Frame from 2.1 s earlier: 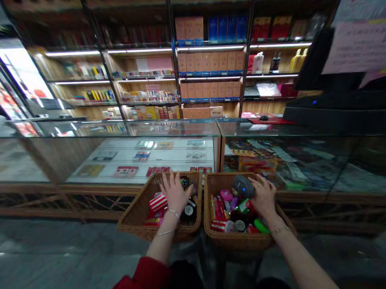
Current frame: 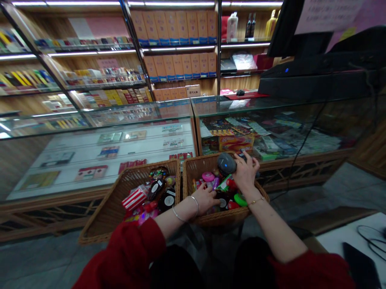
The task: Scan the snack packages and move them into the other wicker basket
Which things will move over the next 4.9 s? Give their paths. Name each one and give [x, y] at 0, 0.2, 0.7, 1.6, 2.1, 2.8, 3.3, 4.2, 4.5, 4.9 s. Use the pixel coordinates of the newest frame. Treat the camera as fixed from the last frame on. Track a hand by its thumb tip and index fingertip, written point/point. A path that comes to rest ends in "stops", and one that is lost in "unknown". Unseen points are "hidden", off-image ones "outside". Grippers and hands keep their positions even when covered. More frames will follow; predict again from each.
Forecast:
gray handheld barcode scanner: [227, 164] [227, 163] [227, 164] [227, 163] [226, 164] [220, 169] stops
red and white striped snack box: hidden hidden [202, 199] [204, 185] [206, 172] [201, 164] stops
left hand: [212, 206]/[218, 205] [213, 207]/[220, 206] [196, 203]/[205, 190] [202, 184]/[199, 178] [201, 177]/[201, 167] [196, 170]/[199, 159] stops
right hand: [236, 167]/[232, 164] [236, 167]/[232, 164] [237, 167]/[232, 163] [237, 167]/[232, 164] [236, 167]/[230, 164] [229, 171]/[223, 168] stops

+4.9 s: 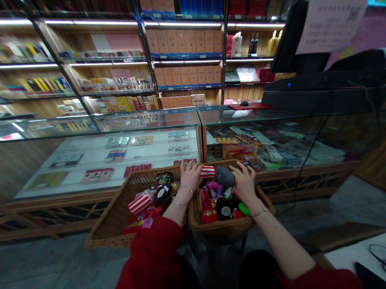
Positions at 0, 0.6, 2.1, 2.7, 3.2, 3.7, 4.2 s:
gray handheld barcode scanner: [225, 176] [224, 175] [226, 178] [227, 178] [227, 177] [232, 173] [235, 171]
red and white striped snack box: [207, 172] [205, 169] [177, 172] [157, 181] [138, 189] stops
left hand: [201, 177]/[205, 166] [202, 176]/[200, 166] [174, 182]/[170, 169] [154, 182]/[141, 170] [166, 180]/[155, 167] [199, 185]/[195, 167] [218, 202]/[228, 199]
right hand: [234, 179]/[228, 174] [234, 179]/[229, 174] [236, 181]/[230, 177] [235, 181]/[231, 177] [237, 180]/[231, 176] [241, 177]/[237, 173] [244, 176]/[239, 173]

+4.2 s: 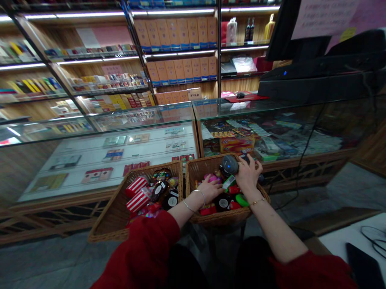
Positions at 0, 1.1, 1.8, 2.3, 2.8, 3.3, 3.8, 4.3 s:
gray handheld barcode scanner: [230, 165] [227, 166] [220, 173] stops
black bottle-shaped snack with round label: [223, 202] [207, 166] [204, 166] [204, 167] [204, 166] [204, 166] [202, 166] [199, 164]
left hand: [215, 196]/[225, 192] [200, 174]/[202, 160] [199, 175]/[200, 160] [199, 175]/[200, 160] [200, 175]/[200, 161] [200, 175]/[200, 161] [200, 174]/[197, 162] [200, 172]/[194, 163]
right hand: [240, 169]/[235, 166] [236, 169]/[232, 166] [230, 175]/[224, 171] [230, 175]/[223, 172] [229, 176]/[223, 172] [231, 174]/[225, 170] stops

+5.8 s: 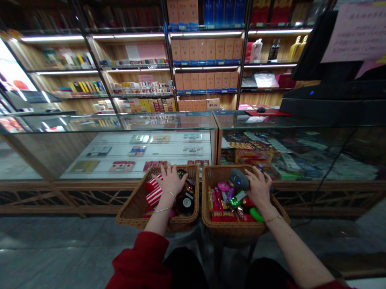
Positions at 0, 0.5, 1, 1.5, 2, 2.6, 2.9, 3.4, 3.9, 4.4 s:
gray handheld barcode scanner: [239, 179] [245, 176] [253, 173] [255, 170] [255, 171] [240, 177] stops
green foil snack with white label: [238, 197] [238, 197] [238, 197] [246, 189] [242, 182] [221, 168] stops
left hand: [185, 173]/[175, 165] [199, 175]/[190, 164] [237, 197]/[233, 180] [241, 204]/[239, 192] [232, 187]/[232, 184] [210, 172]/[215, 165] stops
right hand: [250, 184]/[244, 178] [255, 181]/[250, 176] [260, 179]/[257, 174] [262, 177]/[258, 172] [261, 178]/[258, 173] [251, 181]/[245, 176] stops

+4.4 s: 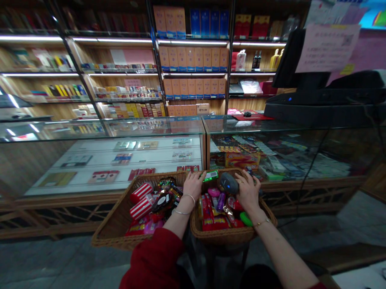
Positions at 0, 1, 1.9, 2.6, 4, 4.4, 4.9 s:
gray handheld barcode scanner: [229, 183] [229, 183] [231, 185] [232, 184] [246, 177] [246, 176] [242, 177]
green foil snack with white label: [210, 175] [205, 171] [172, 176] [164, 184] stops
red foil snack with white label: [238, 206] [238, 206] [238, 206] [238, 206] [238, 206] [227, 195] [215, 181]
left hand: [199, 181]/[207, 172] [196, 182]/[200, 171] [165, 188]/[166, 177] [167, 189]/[155, 176] [236, 210]/[238, 203] [240, 203]/[242, 202] [213, 185]/[211, 180]
right hand: [239, 187]/[234, 182] [239, 187]/[233, 182] [241, 189]/[235, 184] [242, 188]/[237, 183] [251, 183]/[250, 178] [251, 182]/[250, 177] [249, 183]/[246, 178]

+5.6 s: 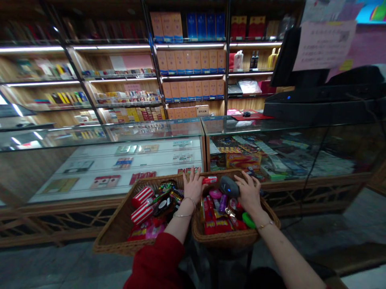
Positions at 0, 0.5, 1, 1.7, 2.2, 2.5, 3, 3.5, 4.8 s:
red foil snack with white label: [209, 180] [210, 181] [209, 181] [210, 181] [211, 181] [211, 182] [210, 181] [209, 181] [170, 185]
left hand: [206, 185]/[205, 180] [206, 185]/[204, 181] [206, 185]/[205, 182] [207, 186]/[205, 182] [207, 185]/[204, 183] [206, 185]/[205, 183] [206, 186]/[205, 182] [205, 186]/[205, 181] [170, 182]/[165, 173]

